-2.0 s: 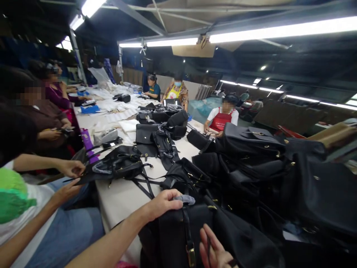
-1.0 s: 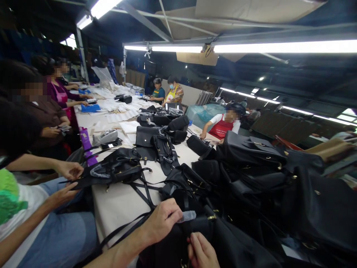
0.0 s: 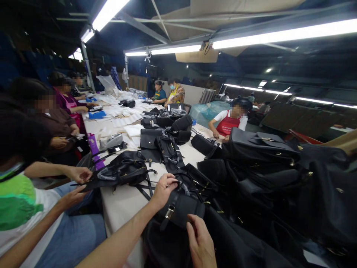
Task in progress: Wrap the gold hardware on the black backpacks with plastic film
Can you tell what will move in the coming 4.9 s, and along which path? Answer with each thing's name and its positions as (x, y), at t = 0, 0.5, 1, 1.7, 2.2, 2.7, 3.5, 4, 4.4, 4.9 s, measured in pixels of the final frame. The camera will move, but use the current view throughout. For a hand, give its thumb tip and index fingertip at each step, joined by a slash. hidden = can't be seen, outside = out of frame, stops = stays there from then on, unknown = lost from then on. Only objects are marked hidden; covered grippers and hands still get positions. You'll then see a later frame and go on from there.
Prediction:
black backpack with gold buckle: (174, 227) (168, 218) (168, 210) (171, 223) (164, 235) (161, 241) (160, 237) (163, 237) (162, 237) (161, 239)
left hand: (177, 185)/(180, 186) (176, 171)/(177, 173) (178, 175)/(175, 178) (176, 192)/(181, 194) (167, 192)/(168, 197) (163, 203)/(162, 203) (165, 213)/(160, 214) (166, 214)/(166, 214) (168, 215)/(163, 217) (168, 218)/(162, 217)
right hand: (186, 222)/(186, 218) (178, 222)/(178, 216) (175, 190)/(175, 190) (175, 208)/(174, 218) (167, 221)/(169, 226) (168, 213)/(169, 210) (166, 209)/(170, 210) (169, 213)/(169, 212) (168, 215)/(169, 211) (165, 219)/(162, 219)

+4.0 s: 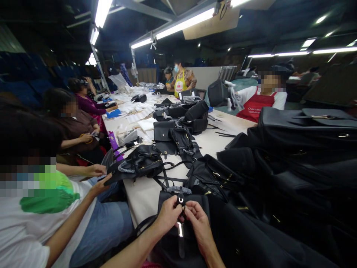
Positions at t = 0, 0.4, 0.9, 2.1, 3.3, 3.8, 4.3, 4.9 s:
left hand: (183, 206)/(183, 207) (185, 208)/(180, 209) (186, 211)/(180, 209) (182, 208)/(181, 205) (186, 203)/(186, 200) (188, 206)/(190, 205) (189, 205)/(189, 203) (183, 202)/(183, 201)
right hand: (186, 207)/(186, 206) (185, 209)/(187, 204) (182, 212)/(179, 211) (178, 220)/(182, 220) outside outside outside unknown

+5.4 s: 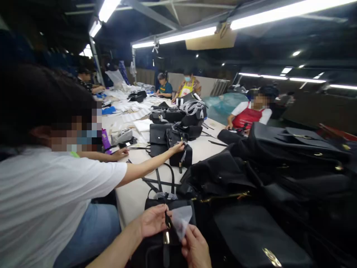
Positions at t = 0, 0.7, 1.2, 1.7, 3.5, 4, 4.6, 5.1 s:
black backpack with gold buckle: (166, 234) (160, 232) (158, 230) (160, 228) (162, 225) (160, 224) (159, 229) (160, 232)
translucent plastic film piece: (181, 220) (165, 214) (165, 207) (165, 213) (161, 214) (161, 211) (161, 212) (162, 216)
left hand: (169, 208)/(165, 211) (165, 204)/(161, 208) (164, 200)/(161, 204) (164, 198)/(160, 203) (157, 210)/(154, 210) (156, 218)/(155, 217) (156, 221)/(153, 219) (162, 205)/(161, 208)
right hand: (185, 222)/(181, 229) (165, 206)/(168, 214) (162, 212)/(163, 205) (160, 211)/(161, 209) (158, 197)/(161, 196) unknown

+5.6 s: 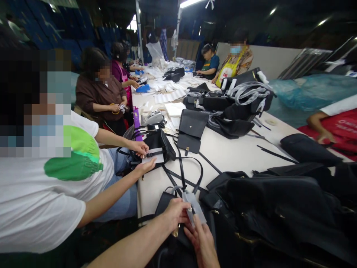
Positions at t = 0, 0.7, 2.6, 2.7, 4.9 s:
translucent plastic film piece: (193, 208) (186, 212) (176, 209) (176, 209) hidden
left hand: (191, 206)/(190, 205) (186, 195)/(187, 200) (174, 204)/(176, 206) (175, 205)/(177, 205) unknown
right hand: (198, 214)/(193, 212) (191, 222)/(188, 217) (181, 199)/(186, 201) (179, 201)/(186, 201) unknown

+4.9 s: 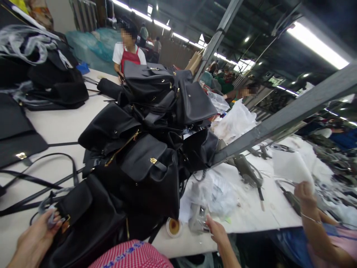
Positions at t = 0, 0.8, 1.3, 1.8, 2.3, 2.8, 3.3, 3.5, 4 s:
black backpack with gold buckle: hidden (83, 229) (69, 235) (68, 234) (65, 239) (63, 240) (59, 244) (56, 244) (62, 242)
translucent plastic film piece: hidden (54, 223) (42, 229) (51, 223) (49, 229) (45, 236) (35, 245) (32, 244) (41, 245)

